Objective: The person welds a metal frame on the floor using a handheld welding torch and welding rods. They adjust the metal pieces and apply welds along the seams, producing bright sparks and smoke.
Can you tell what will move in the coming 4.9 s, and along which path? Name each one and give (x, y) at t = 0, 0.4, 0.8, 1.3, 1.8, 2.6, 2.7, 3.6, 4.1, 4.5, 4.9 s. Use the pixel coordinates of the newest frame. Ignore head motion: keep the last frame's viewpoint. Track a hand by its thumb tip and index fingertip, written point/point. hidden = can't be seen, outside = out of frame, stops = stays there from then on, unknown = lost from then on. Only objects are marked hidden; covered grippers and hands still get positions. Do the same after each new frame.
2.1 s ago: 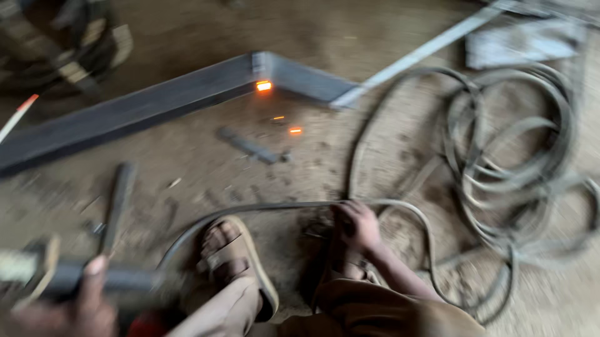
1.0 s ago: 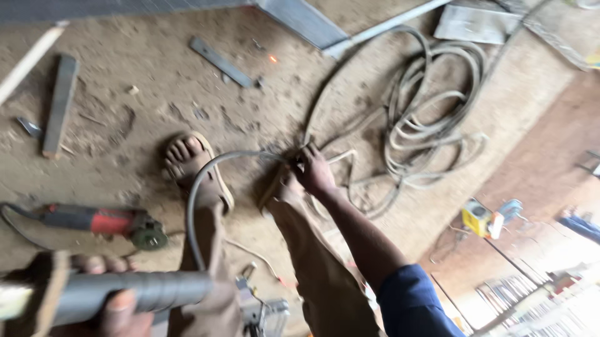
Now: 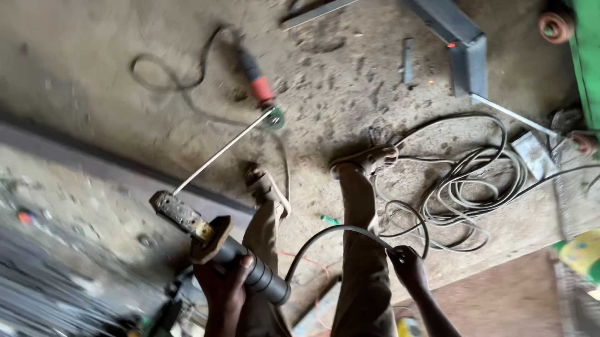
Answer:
welding electrode holder with rod: (212, 242) (32, 312) (3, 258) outside outside hidden hidden hidden outside outside outside
long welding cable: (361, 231) (343, 234) (349, 190) (245, 118) (135, 34) outside outside outside outside stops
left hand: (247, 263)/(214, 231) (71, 319)/(54, 288) (50, 233)/(22, 208) outside outside unknown
right hand: (388, 249)/(393, 248) (352, 247)/(354, 241) (362, 166)/(359, 162) (232, 40)/(223, 33) outside outside outside unknown

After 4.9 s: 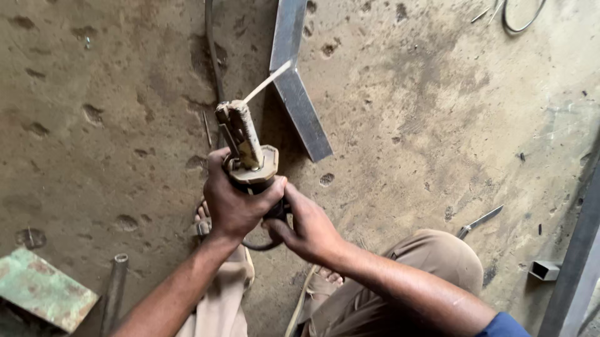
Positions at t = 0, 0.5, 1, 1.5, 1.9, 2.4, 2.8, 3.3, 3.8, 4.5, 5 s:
welding electrode holder with rod: (252, 168) (260, 163) (259, 164) (262, 161) (262, 161) (261, 159) (261, 159) stops
left hand: (281, 180)/(241, 154) (288, 178)/(246, 150) (287, 180)/(244, 151) (290, 176)/(249, 148) (289, 176)/(247, 149) (288, 174)/(246, 147) (288, 173)/(246, 148) (288, 172)/(247, 148) (288, 169)/(246, 145) stops
right hand: (266, 225)/(271, 191) (270, 219)/(274, 186) (268, 221)/(272, 190) (271, 218)/(272, 184) (272, 218)/(274, 190) (272, 216)/(274, 186) (271, 215)/(274, 180) (271, 214)/(274, 181) (272, 214)/(275, 180) (273, 213)/(277, 176) (273, 212)/(277, 172)

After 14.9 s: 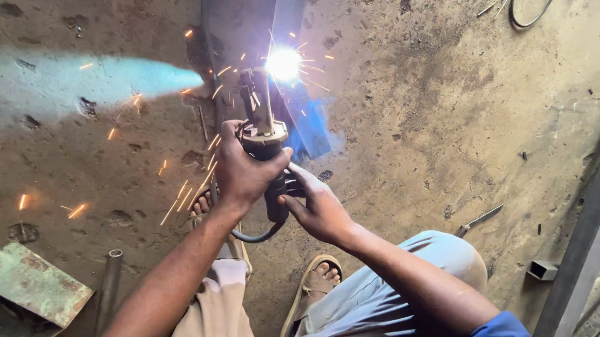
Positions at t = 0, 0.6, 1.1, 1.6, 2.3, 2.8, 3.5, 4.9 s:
right hand: (282, 200)/(287, 161) (280, 202)/(284, 161) (280, 203)/(286, 161) (279, 206)/(285, 163) (280, 206)/(285, 162) (279, 207)/(285, 164) (279, 209)/(284, 164) (280, 214)/(287, 168)

